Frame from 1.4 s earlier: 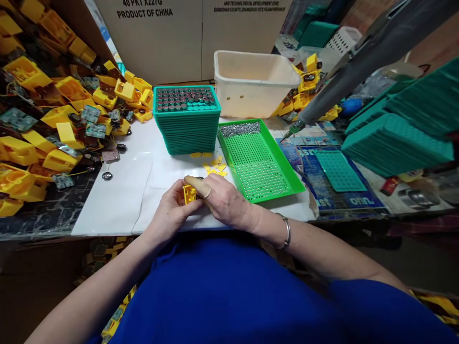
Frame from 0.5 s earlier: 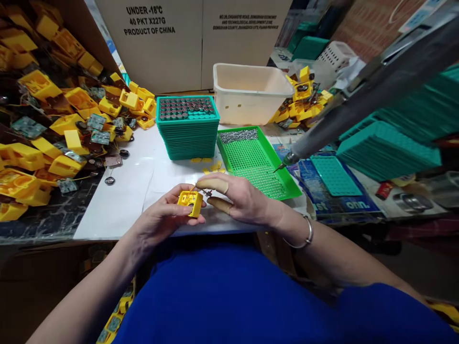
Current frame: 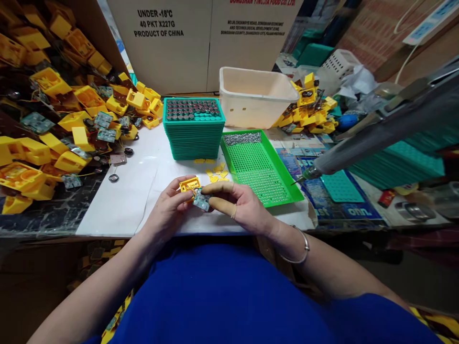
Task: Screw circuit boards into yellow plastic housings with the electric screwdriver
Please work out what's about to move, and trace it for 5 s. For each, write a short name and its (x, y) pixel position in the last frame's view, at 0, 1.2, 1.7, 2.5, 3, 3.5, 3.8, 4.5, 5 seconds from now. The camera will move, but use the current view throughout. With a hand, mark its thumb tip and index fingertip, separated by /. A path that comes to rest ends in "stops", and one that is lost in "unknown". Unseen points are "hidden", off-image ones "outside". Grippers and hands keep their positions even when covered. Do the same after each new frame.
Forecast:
grey electric screwdriver: (391, 119) (391, 119) (391, 119) (363, 77) (306, 100) (304, 100) (330, 79) (328, 102) (301, 97)
yellow plastic housing: (190, 186) (197, 202) (199, 199) (223, 196) stops
small green circuit board: (202, 201) (199, 202) (199, 199) (223, 196) stops
left hand: (197, 191)/(194, 178) (195, 200)/(204, 189) (200, 203)/(205, 187) (221, 199)/(225, 186) (222, 198)/(225, 186) (221, 197)/(225, 186) (221, 197)/(225, 186) (221, 198)/(226, 186) (224, 197)/(228, 186)
right hand: (206, 203)/(199, 195) (201, 197)/(198, 196) (197, 195)/(202, 199) (290, 118)/(278, 117) (253, 124)/(249, 129) (254, 126)/(246, 132) (265, 115)/(260, 122) (226, 154)/(229, 144) (235, 150)/(235, 153)

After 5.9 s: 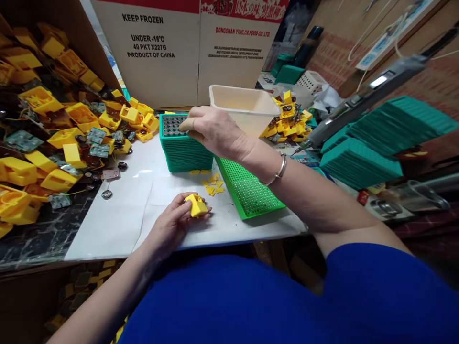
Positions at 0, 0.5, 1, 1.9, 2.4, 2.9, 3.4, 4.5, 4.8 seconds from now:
yellow plastic housing: (196, 205) (198, 209) (197, 213) (190, 208) (191, 207) (199, 212) (201, 218) (199, 217) (206, 210)
small flat yellow cover: hidden hidden hidden hidden hidden (210, 175) hidden hidden (213, 207)
left hand: (196, 201)/(197, 196) (196, 203)/(199, 198) (195, 214)/(196, 201) (206, 216)/(191, 194) (204, 217)/(192, 193) (210, 223)/(204, 201) (206, 213)/(205, 207) (203, 211)/(204, 206) (209, 211)/(208, 200)

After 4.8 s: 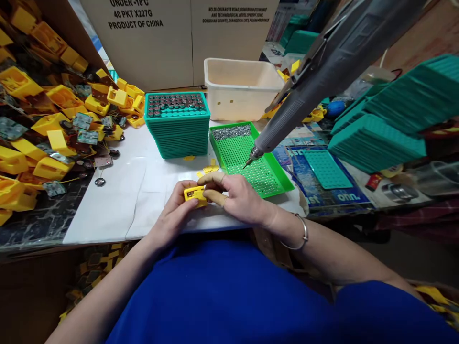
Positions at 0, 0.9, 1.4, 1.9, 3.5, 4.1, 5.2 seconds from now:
grey electric screwdriver: (323, 72) (323, 72) (328, 59) (291, 88) (345, 105) (336, 83) hidden
yellow plastic housing: (195, 196) (209, 198) (215, 195) (215, 194) (203, 197) hidden hidden
small flat yellow cover: (199, 193) (212, 193) (220, 187) (220, 185) (202, 192) hidden hidden
left hand: (198, 197)/(198, 186) (212, 198)/(212, 190) (228, 189)/(222, 189) (226, 189)/(222, 188) (202, 194)/(203, 189) (83, 119)/(74, 112) (129, 202)/(137, 197)
right hand: (203, 192)/(197, 187) (258, 162)/(270, 143) (290, 87)/(292, 91) (245, 110)/(231, 124) (287, 115)/(242, 138) (281, 108)/(278, 106) unknown

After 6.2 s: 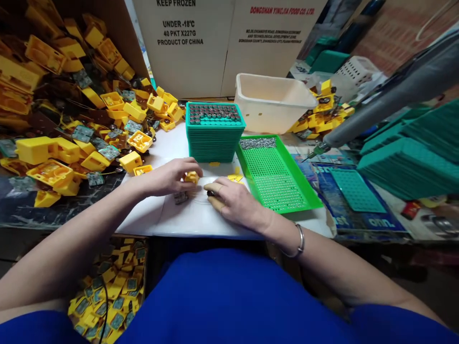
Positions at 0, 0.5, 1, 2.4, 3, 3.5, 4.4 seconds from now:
yellow plastic housing: (191, 177) (179, 200) (182, 202) (214, 208) (218, 207) (214, 200) (216, 195)
small green circuit board with brown back: (181, 197) (204, 198) (204, 198) (219, 191) (223, 187) (226, 183) (229, 204)
left hand: (199, 184)/(202, 181) (189, 181)/(172, 193) (182, 210)/(187, 197) (227, 220)/(219, 202) (233, 218)/(225, 196) (223, 205)/(216, 188) (227, 196)/(220, 188)
right hand: (209, 196)/(202, 191) (218, 198)/(215, 197) (218, 204)/(221, 205) (226, 208)/(222, 205) (226, 210)/(228, 210) (235, 200)/(229, 178) (235, 212)/(229, 202)

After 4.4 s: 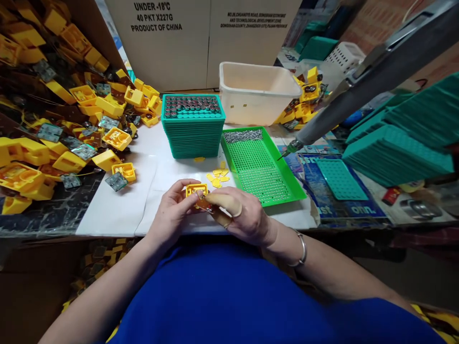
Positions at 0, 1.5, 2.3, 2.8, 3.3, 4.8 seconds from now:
grey electric screwdriver: (369, 81) (369, 81) (359, 68) (324, 96) (325, 93) (349, 108)
yellow plastic housing: (196, 193) (199, 192) (226, 198) stops
small green circuit board with brown back: (203, 203) (201, 195) (227, 197) stops
left hand: (204, 194)/(199, 185) (204, 198)/(207, 182) (228, 195)/(228, 187) stops
right hand: (212, 210)/(204, 200) (204, 195)/(200, 192) (299, 106)/(291, 114) (279, 114)/(261, 128) (275, 114)/(267, 131) (219, 160)/(223, 144)

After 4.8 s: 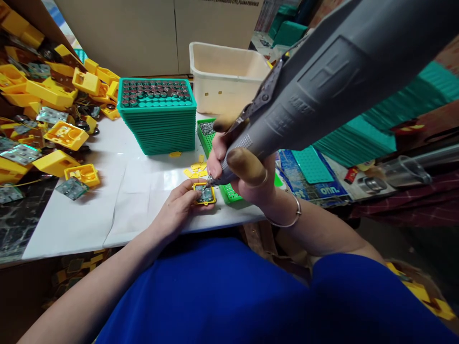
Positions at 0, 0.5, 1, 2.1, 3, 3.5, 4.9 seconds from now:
yellow plastic housing: (204, 194) (204, 195) (174, 191) (163, 199) (172, 200) (172, 198) (162, 192)
left hand: (206, 191)/(209, 183) (207, 192)/(207, 183) (178, 185)/(182, 184) (178, 206)/(166, 184) (173, 194)/(172, 189) (174, 193)/(171, 187) unknown
right hand: (189, 157)/(193, 138) (218, 131)/(215, 135) (195, 144)/(176, 141) (162, 195)/(160, 192) (189, 96)/(187, 98) (185, 94)/(181, 98) (164, 187)/(165, 189)

